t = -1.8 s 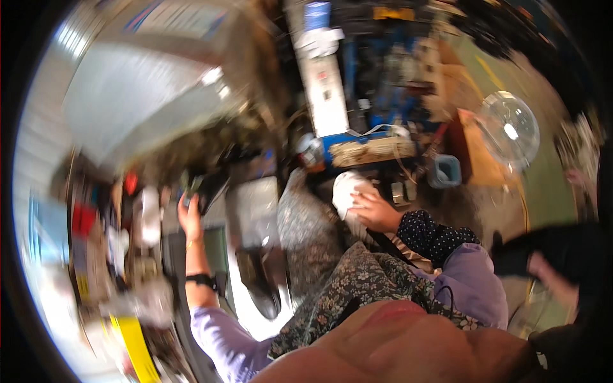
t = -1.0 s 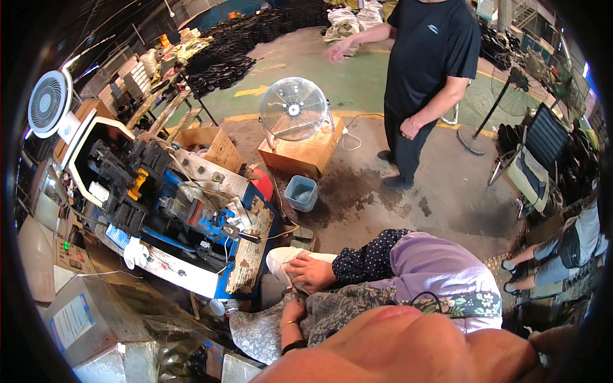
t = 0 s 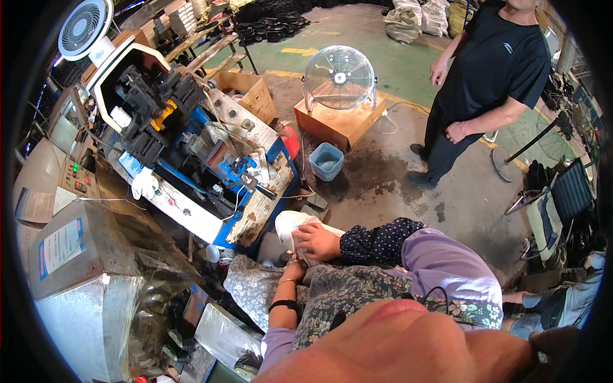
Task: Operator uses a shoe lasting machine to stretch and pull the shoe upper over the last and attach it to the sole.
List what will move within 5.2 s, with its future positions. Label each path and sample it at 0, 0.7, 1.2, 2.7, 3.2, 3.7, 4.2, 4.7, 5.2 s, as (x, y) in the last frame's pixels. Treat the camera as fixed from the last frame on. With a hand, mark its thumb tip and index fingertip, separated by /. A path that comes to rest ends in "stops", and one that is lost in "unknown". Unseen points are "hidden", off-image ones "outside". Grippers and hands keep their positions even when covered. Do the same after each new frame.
right hand: (309, 255)/(300, 248) (310, 253)/(300, 245) (309, 253)/(300, 246) (312, 252)/(303, 244) (315, 250)/(306, 242) (322, 245)/(313, 236) (317, 250)/(309, 242) (322, 248)/(314, 240) (343, 238)/(337, 226)

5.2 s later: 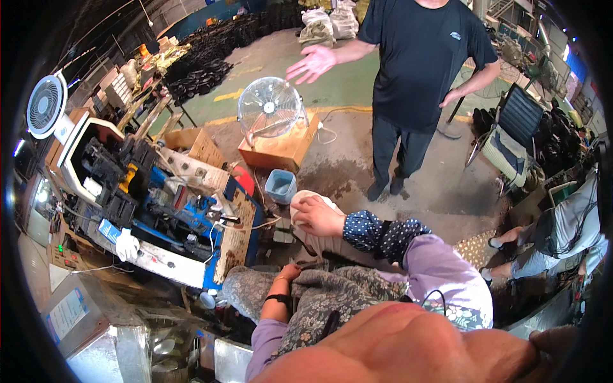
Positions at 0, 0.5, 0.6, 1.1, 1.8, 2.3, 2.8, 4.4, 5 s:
left hand: (301, 269)/(302, 269) (303, 267)/(303, 265) (301, 270)/(300, 268) (301, 271)/(302, 270) (308, 262)/(308, 262) (312, 264)/(312, 262) stops
right hand: (306, 233)/(297, 224) (318, 242)/(314, 233) (316, 241)/(313, 234) (318, 238)/(315, 231) (320, 230)/(317, 218) stops

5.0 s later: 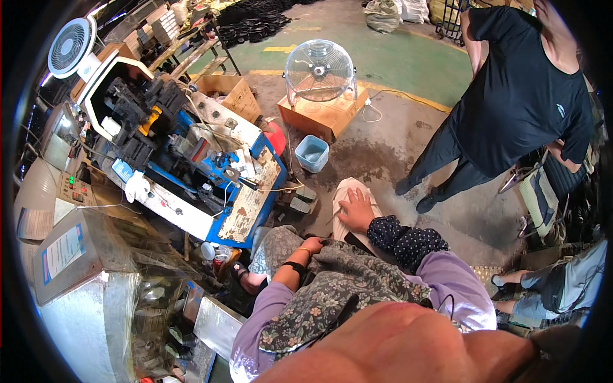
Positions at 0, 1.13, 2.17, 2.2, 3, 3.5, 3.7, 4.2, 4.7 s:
left hand: (322, 247)/(322, 244) (321, 246)/(322, 245) (323, 243)/(324, 242) (324, 243)/(325, 240) (330, 232)/(331, 238) stops

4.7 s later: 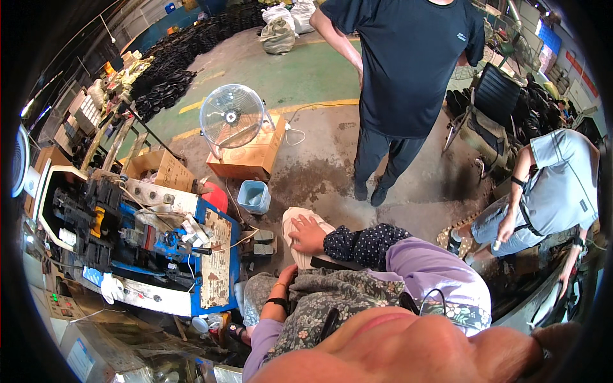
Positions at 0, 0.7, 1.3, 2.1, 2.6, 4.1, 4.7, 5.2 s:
left hand: (296, 263)/(302, 265) (296, 262)/(301, 264) (294, 261)/(299, 267) (295, 263)/(299, 264) (296, 263)/(300, 264) (321, 221)/(343, 223) (316, 222)/(333, 226) (318, 236)/(329, 233)
right hand: (296, 247)/(292, 235) (297, 247)/(292, 235) (296, 247)/(292, 235) (296, 248)/(292, 235) (296, 247)/(292, 235) (338, 232)/(329, 235) (331, 222)/(326, 225) outside

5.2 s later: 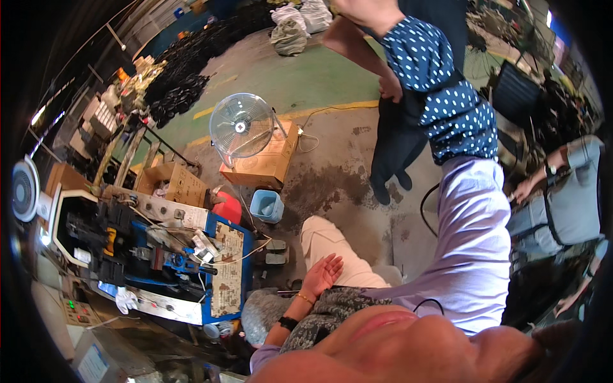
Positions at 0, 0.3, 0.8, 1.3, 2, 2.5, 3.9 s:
left hand: (322, 259)/(333, 255) (307, 262)/(316, 257) (317, 269)/(328, 267) (309, 266)/(319, 263) (312, 262)/(324, 261) (311, 264)/(323, 263) (311, 266)/(327, 267)
right hand: outside (339, 31)/(340, 14) (303, 258)/(302, 252) (302, 259)/(302, 256) (310, 261)/(307, 258) (309, 264)/(306, 261) (311, 259)/(310, 257)

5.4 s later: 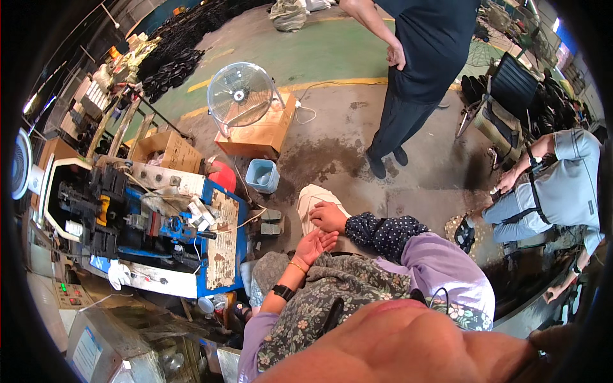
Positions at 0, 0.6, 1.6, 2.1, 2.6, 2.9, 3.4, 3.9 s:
right hand: (314, 221)/(312, 220) (314, 222)/(313, 221) (313, 223)/(311, 221) (313, 223)/(312, 222) (313, 223)/(312, 221) (313, 223)/(312, 221) (317, 235)/(313, 231) (320, 259)/(311, 258)

